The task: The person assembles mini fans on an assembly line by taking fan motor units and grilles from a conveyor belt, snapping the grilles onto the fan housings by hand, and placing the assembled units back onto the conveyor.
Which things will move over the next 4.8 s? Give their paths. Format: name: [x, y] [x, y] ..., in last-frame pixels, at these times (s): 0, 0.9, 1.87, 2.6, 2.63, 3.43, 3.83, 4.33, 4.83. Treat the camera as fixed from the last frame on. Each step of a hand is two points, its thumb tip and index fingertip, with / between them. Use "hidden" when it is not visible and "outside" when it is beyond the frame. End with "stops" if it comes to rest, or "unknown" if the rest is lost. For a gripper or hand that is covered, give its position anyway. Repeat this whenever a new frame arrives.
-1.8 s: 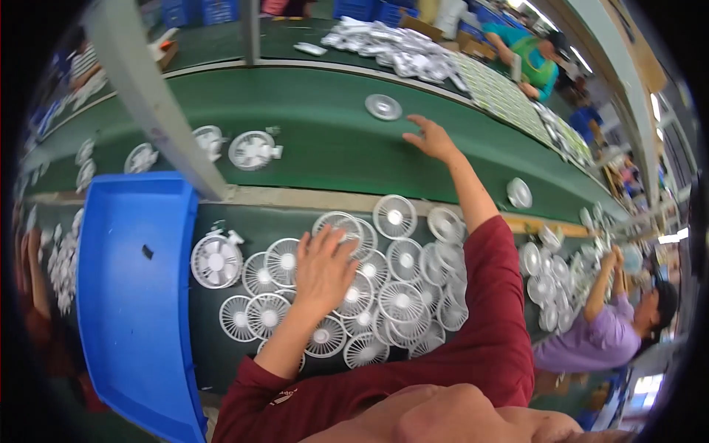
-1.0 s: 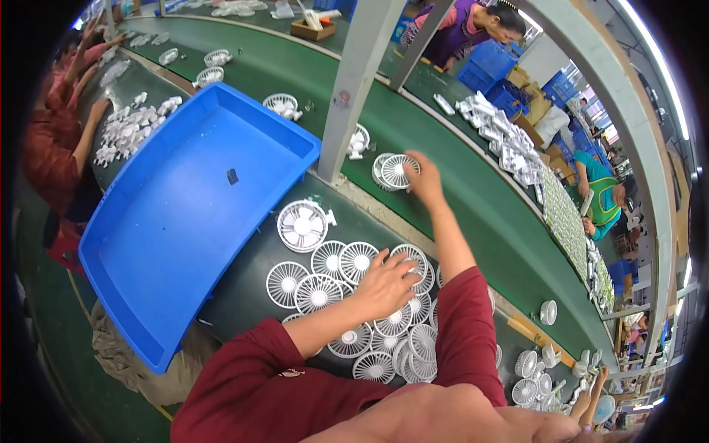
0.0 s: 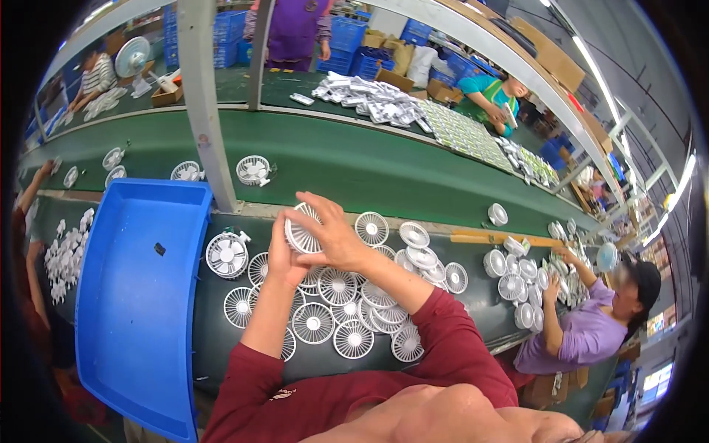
white round fan grille: [305, 228] [401, 190] [495, 210] stops
white fan motor housing: [300, 231] [401, 193] [493, 213] stops
white fan motor housing: [254, 171] [254, 171] [284, 185] [343, 231] [345, 230] [355, 236] [346, 234] [490, 218] [490, 218]
white round fan grille: [371, 229] [371, 229] [383, 203] [340, 229] [343, 229] [354, 236] [347, 233] [492, 216] [492, 216]
white fan motor housing: [187, 173] [187, 173] [187, 173] [187, 173] [187, 173] [187, 173] [187, 173] [291, 182] [288, 189]
left hand: [278, 213]/[304, 207] [306, 222]/[291, 199] [268, 177]/[264, 171] [282, 205]/[303, 201] [281, 204]/[302, 199] [285, 222]/[288, 203] [313, 222]/[309, 205] [286, 189]/[279, 169] [277, 176]/[272, 173]
right hand: [297, 259]/[289, 211] [392, 193]/[403, 178] [374, 202]/[363, 198] [315, 239]/[322, 198] [312, 242]/[321, 199] [305, 250]/[313, 199] [324, 213]/[322, 200] [409, 229]/[422, 209] [399, 244]/[407, 226]

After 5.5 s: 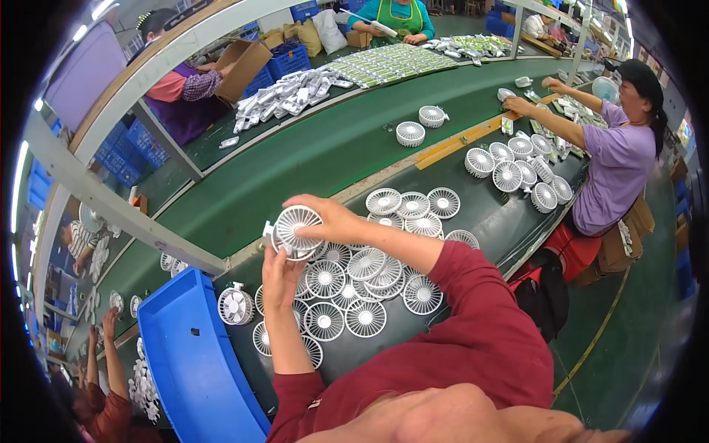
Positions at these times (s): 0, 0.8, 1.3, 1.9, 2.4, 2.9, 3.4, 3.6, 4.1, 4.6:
white fan motor housing: [291, 238] [260, 282] [306, 205] [397, 152] stops
white round fan grille: [299, 228] [267, 275] [312, 199] [398, 146] stops
white fan motor housing: [235, 306] [235, 306] [235, 306] [235, 301] [226, 288] [278, 281] [273, 295] [269, 293] [260, 276] [410, 113]
white round fan grille: [299, 245] [299, 245] [299, 245] [295, 248] [300, 234] [284, 272] [279, 291] [276, 290] [264, 272] [411, 109]
white fan motor housing: hidden hidden hidden [217, 244] [217, 244] [217, 244] [217, 244] [217, 244] [217, 244] [236, 226]
left hand: [280, 248]/[279, 232] [252, 285]/[248, 266] [267, 283]/[253, 272] [229, 298]/[223, 282] [208, 285]/[204, 287] [251, 277]/[252, 266] [239, 293]/[246, 277] [247, 298]/[248, 286] [274, 264]/[257, 254] [235, 230]/[225, 217]
right hand: [298, 236]/[285, 205] [272, 288]/[259, 250] [319, 185]/[324, 173] [306, 264]/[286, 243] [300, 244]/[299, 234] [282, 278]/[270, 250] [283, 316]/[253, 272] [264, 305]/[250, 265] [262, 248]/[260, 264] [334, 189]/[327, 171]

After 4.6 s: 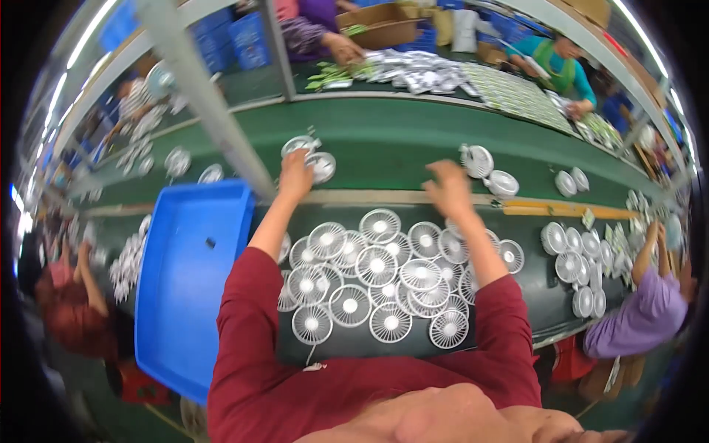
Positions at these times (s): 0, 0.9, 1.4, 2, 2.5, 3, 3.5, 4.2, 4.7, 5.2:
white fan motor housing: [319, 167] [329, 181] [400, 252] [397, 301] [382, 225] [530, 175] stops
white round fan grille: [380, 226] [393, 205] [394, 238] [381, 279] [382, 222] [532, 172] stops
white fan motor housing: [298, 148] [298, 148] [298, 148] [298, 148] [298, 148] [357, 149] [376, 167] [410, 240] [386, 255] [395, 211]
white round fan grille: [466, 226] [466, 226] [466, 226] [466, 226] [466, 226] [461, 223] [469, 222] [427, 240] [400, 256] [403, 212]
left hand: [308, 167]/[305, 150] [301, 188]/[302, 173] [315, 208]/[344, 206] [305, 231]/[326, 215] [342, 206]/[328, 183] [348, 152]/[333, 137] [356, 170]/[353, 162] [353, 211]/[379, 207] [348, 233]/[351, 212] [370, 207]/[357, 183]
right hand: [426, 187]/[429, 167] [385, 187]/[372, 197] [362, 221]/[371, 188] [329, 279]/[333, 220] [351, 201]/[346, 185] [440, 233]/[451, 205] [454, 233]/[453, 215] [392, 229]/[392, 201] [363, 267]/[368, 211] [379, 187]/[365, 184]

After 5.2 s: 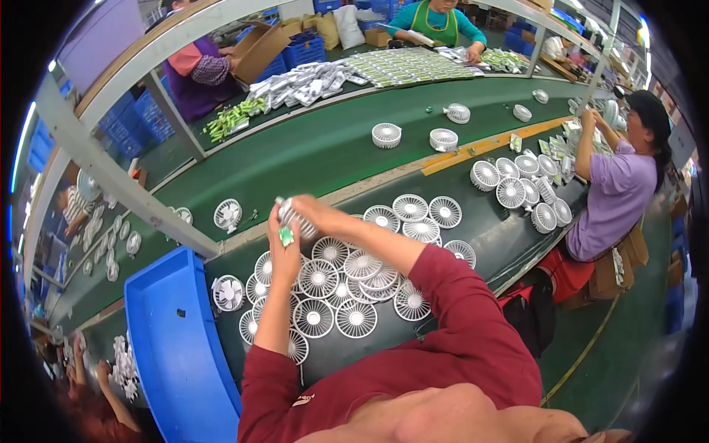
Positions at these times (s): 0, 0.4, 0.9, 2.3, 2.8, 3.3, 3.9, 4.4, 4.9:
white fan motor housing: [292, 218] [399, 149] stops
white round fan grille: [298, 216] [400, 146] stops
white fan motor housing: [228, 214] [235, 209] [262, 201] [261, 266] [243, 268] [248, 263] [251, 240] [352, 162] [399, 129]
white round fan grille: [359, 230] [359, 230] [360, 230] [280, 252] [267, 252] [265, 250] [262, 232] [353, 158] [399, 126]
white fan motor housing: hidden [187, 207] [187, 207] [187, 207] [187, 207] [187, 207] [187, 207] [187, 207] [243, 171]
left hand: [294, 223]/[276, 207] [248, 217]/[235, 204] [252, 207]/[241, 198] [267, 245]/[278, 228] [269, 240]/[275, 222] [294, 243]/[273, 226] [298, 227]/[279, 208] [259, 192]/[248, 190] [249, 186]/[243, 188]
right hand: [292, 202]/[284, 204] [350, 215]/[348, 185] [351, 238]/[343, 218] [292, 262]/[281, 221] [297, 251]/[290, 215] [300, 214]/[274, 222] [300, 205]/[275, 211] [354, 166]/[362, 139] [330, 275]/[318, 251]

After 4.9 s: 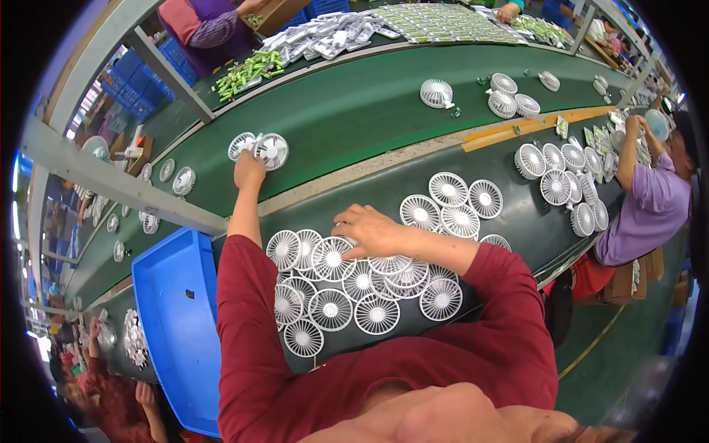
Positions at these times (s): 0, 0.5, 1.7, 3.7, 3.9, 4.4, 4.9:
white fan motor housing: [244, 147] [265, 197] [226, 342] [396, 133] [463, 104] stops
white round fan grille: [333, 258] [332, 251] [286, 257] [398, 129] [465, 100] stops
white fan motor housing: [270, 151] [284, 166] [289, 177] [289, 177] [316, 161] [309, 176] [298, 247]
white round fan grille: [353, 237] [353, 237] [353, 237] [353, 237] [353, 237] [358, 235] [307, 219]
left hand: [256, 156]/[249, 157] [263, 177]/[271, 175] [263, 234]/[274, 214] [298, 169]/[287, 155] [305, 158]/[297, 148] [289, 165]/[289, 163] [277, 213]/[294, 197]
right hand: [346, 261]/[333, 232] [344, 264]/[327, 225] [305, 261]/[294, 206] [384, 129]/[398, 106] [350, 207]/[344, 182] [353, 240]/[346, 215] [313, 205]/[303, 185]

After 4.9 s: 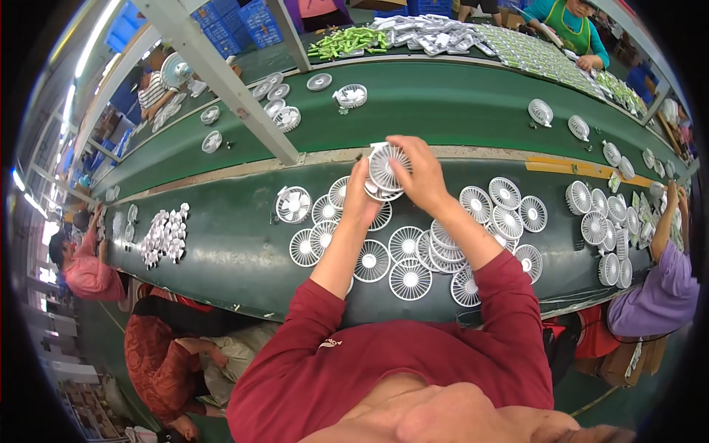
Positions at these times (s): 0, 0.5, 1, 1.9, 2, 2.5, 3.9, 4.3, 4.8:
white fan motor housing: [383, 177] [347, 181] [394, 152] [530, 102] stops
white round fan grille: [390, 166] [367, 176] [406, 148] [532, 100] stops
white fan motor housing: [292, 204] [292, 204] [292, 204] [296, 184] [297, 183] [320, 180] [492, 113] [508, 103] [508, 103]
white round fan grille: [359, 195] [359, 195] [359, 195] [336, 188] [333, 187] [317, 175] [493, 110] [510, 101] [510, 101]
white fan motor housing: [351, 96] [351, 96] [351, 96] [351, 96] [351, 96] [351, 96] [351, 96] [414, 73] [348, 112]
left hand: [358, 158]/[376, 152] [347, 175]/[355, 162] [364, 187]/[360, 171] [284, 192]/[276, 188] [284, 192]/[278, 189] [304, 172]/[316, 167] [383, 201]/[383, 187] [386, 205]/[385, 191] [358, 132]/[366, 129]
right hand: [395, 161]/[393, 141] [369, 191]/[371, 153] [409, 146]/[420, 129] [344, 207]/[336, 173] [342, 206]/[335, 170] [328, 203]/[320, 157] [493, 121]/[505, 107] [436, 111]/[443, 97] [367, 133]/[375, 128]

